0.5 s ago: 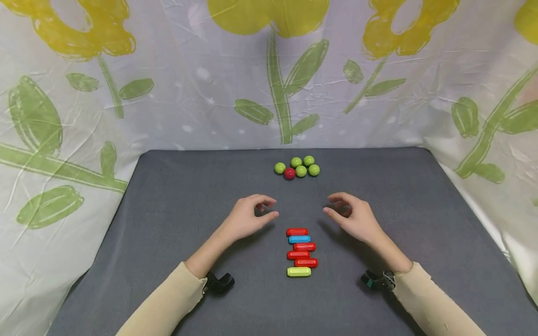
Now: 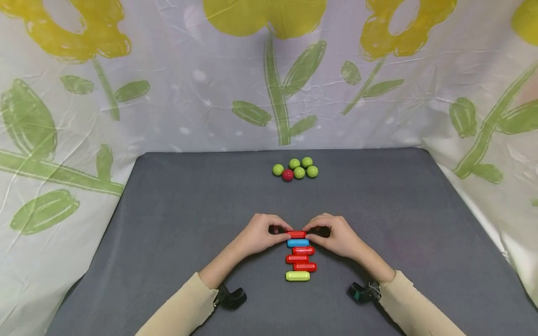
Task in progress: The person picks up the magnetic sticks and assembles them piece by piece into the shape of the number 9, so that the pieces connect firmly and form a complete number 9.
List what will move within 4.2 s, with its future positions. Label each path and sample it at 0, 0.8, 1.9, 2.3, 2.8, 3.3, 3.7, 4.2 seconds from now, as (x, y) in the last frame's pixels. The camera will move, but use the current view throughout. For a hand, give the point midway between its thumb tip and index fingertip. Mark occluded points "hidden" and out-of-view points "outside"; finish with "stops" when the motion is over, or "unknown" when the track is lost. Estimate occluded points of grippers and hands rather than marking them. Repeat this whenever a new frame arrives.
red magnetic stick: (296, 234) (295, 206) (293, 205) (295, 204) stops
green magnetic ball: (312, 172) (312, 172) (312, 188) (312, 202) stops
left hand: (285, 233) (284, 204) (284, 204) (285, 203) (284, 201) (285, 176) (286, 174) (280, 184)
right hand: (297, 233) (296, 205) (303, 188) (303, 203) stops

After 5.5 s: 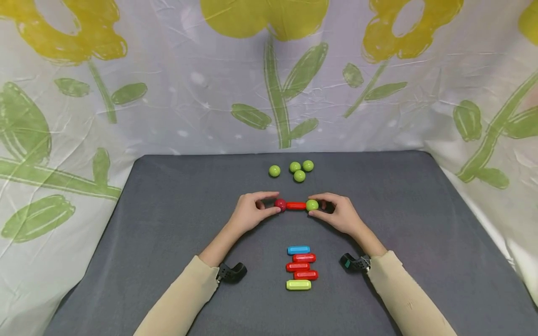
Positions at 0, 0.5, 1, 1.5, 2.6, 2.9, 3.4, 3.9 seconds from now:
blue magnetic stick: (298, 250) (299, 249) (295, 249) (271, 221) (282, 218) stops
left hand: (273, 201) (290, 244) (287, 249) (265, 223) (279, 211) (280, 209) stops
right hand: (302, 206) (302, 206) (302, 206) (302, 206) (302, 205) (302, 204) (305, 204) (295, 176)

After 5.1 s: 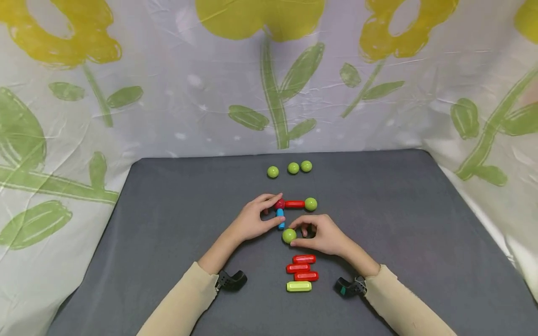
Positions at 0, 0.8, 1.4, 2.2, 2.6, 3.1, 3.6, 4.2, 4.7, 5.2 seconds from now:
green magnetic ball: (289, 235) (284, 234) (282, 231) stops
red magnetic stick: (304, 259) (304, 259) (304, 259) (303, 257) (300, 226) (299, 228) stops
left hand: (278, 205) (278, 208) (277, 213) (276, 211) (276, 211) (276, 212) (276, 206) (297, 199) (293, 197) (293, 196)
right hand: (284, 236) (279, 235) (289, 235) (299, 255) (296, 227) (295, 227) (294, 231) (293, 229) (295, 223) (297, 259)

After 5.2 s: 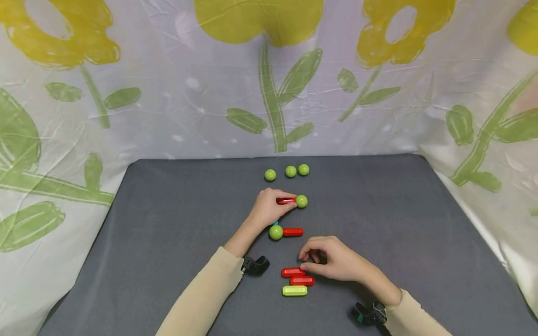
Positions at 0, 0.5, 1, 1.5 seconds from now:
red magnetic stick: (293, 273) (290, 272) (321, 208) (313, 202)
right hand: (293, 263) (290, 268) (316, 210) (311, 203)

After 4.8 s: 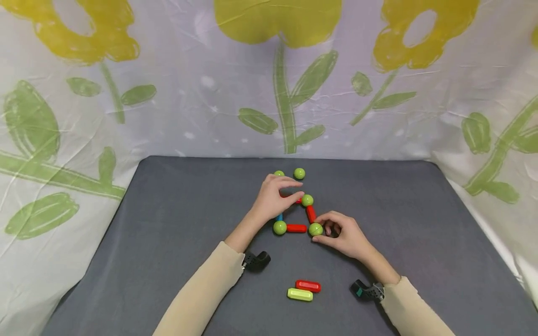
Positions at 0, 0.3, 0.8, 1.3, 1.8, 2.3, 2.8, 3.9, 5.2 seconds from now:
left hand: (297, 191) (297, 224) (294, 230) (284, 210) (273, 211) stops
right hand: (307, 231) (307, 230) (306, 230) (306, 231) (307, 199) (300, 200) (300, 202) (302, 212) (309, 280)

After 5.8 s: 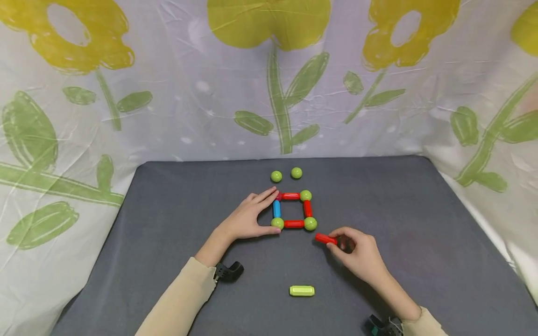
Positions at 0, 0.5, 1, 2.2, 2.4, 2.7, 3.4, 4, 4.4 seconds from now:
red magnetic stick: (326, 240) (326, 232) (311, 240) stops
green magnetic ball: (296, 174) (296, 174) (296, 174) (296, 174) (296, 173) (298, 172) (320, 249) (316, 262) (315, 258)
right hand: (320, 242) (320, 235) (303, 245) (297, 172) (291, 170) (290, 170) (310, 247) (308, 264) (308, 261)

